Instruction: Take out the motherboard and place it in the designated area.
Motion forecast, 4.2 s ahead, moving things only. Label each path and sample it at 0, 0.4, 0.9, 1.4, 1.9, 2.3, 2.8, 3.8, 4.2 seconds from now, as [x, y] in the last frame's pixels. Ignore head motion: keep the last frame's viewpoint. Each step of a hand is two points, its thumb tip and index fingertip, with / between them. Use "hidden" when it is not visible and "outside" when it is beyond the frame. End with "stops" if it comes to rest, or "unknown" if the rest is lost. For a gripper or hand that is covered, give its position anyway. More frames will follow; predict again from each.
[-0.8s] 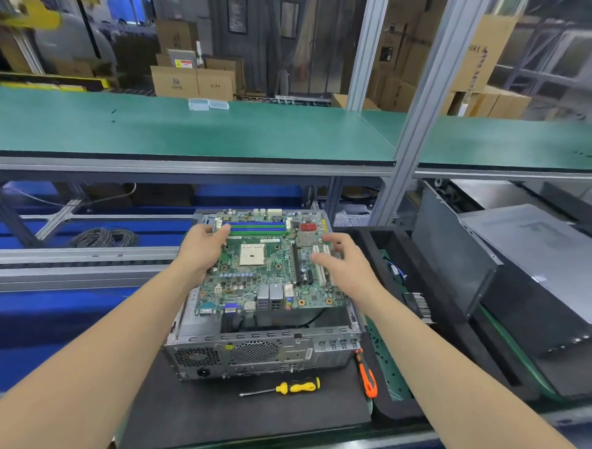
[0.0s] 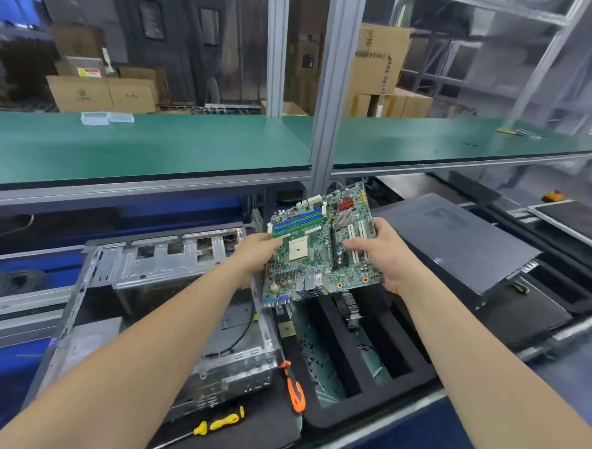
green motherboard: [319, 245] [334, 245] [315, 271] [306, 264] [301, 255] [304, 252] [308, 244] [303, 259] [304, 265]
yellow-handled screwdriver: [202, 429] [202, 429] [202, 429] hidden hidden hidden hidden [297, 270] [144, 99]
left hand: [282, 238]/[273, 236] [309, 248]/[315, 240] [317, 243]/[307, 238] [299, 244]/[304, 233] [298, 244]/[308, 233] [295, 247]/[303, 243] [282, 291]/[282, 283] [298, 246]/[294, 246] [301, 254]/[296, 249]
right hand: [341, 243]/[356, 224] [345, 238]/[355, 215] [320, 265]/[320, 246] [311, 257]/[313, 243] [306, 247]/[307, 235] [311, 244]/[312, 232] [321, 244]/[320, 229] [309, 249]/[311, 236] [309, 256]/[311, 244]

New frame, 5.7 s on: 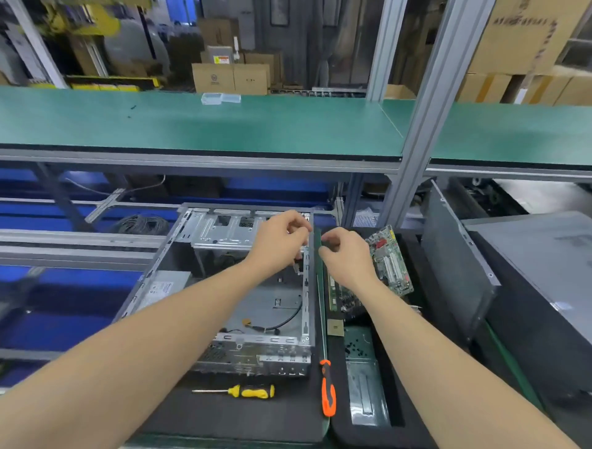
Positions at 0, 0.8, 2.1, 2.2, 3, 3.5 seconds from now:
yellow-handled screwdriver: [236, 392] [246, 398] outside outside outside outside
long orange-handled screwdriver: [325, 352] [326, 361] outside outside outside outside
left hand: [301, 232]/[310, 231] [244, 395]/[247, 377] outside outside outside outside
right hand: [323, 247]/[323, 238] [321, 378]/[333, 384] outside outside outside outside

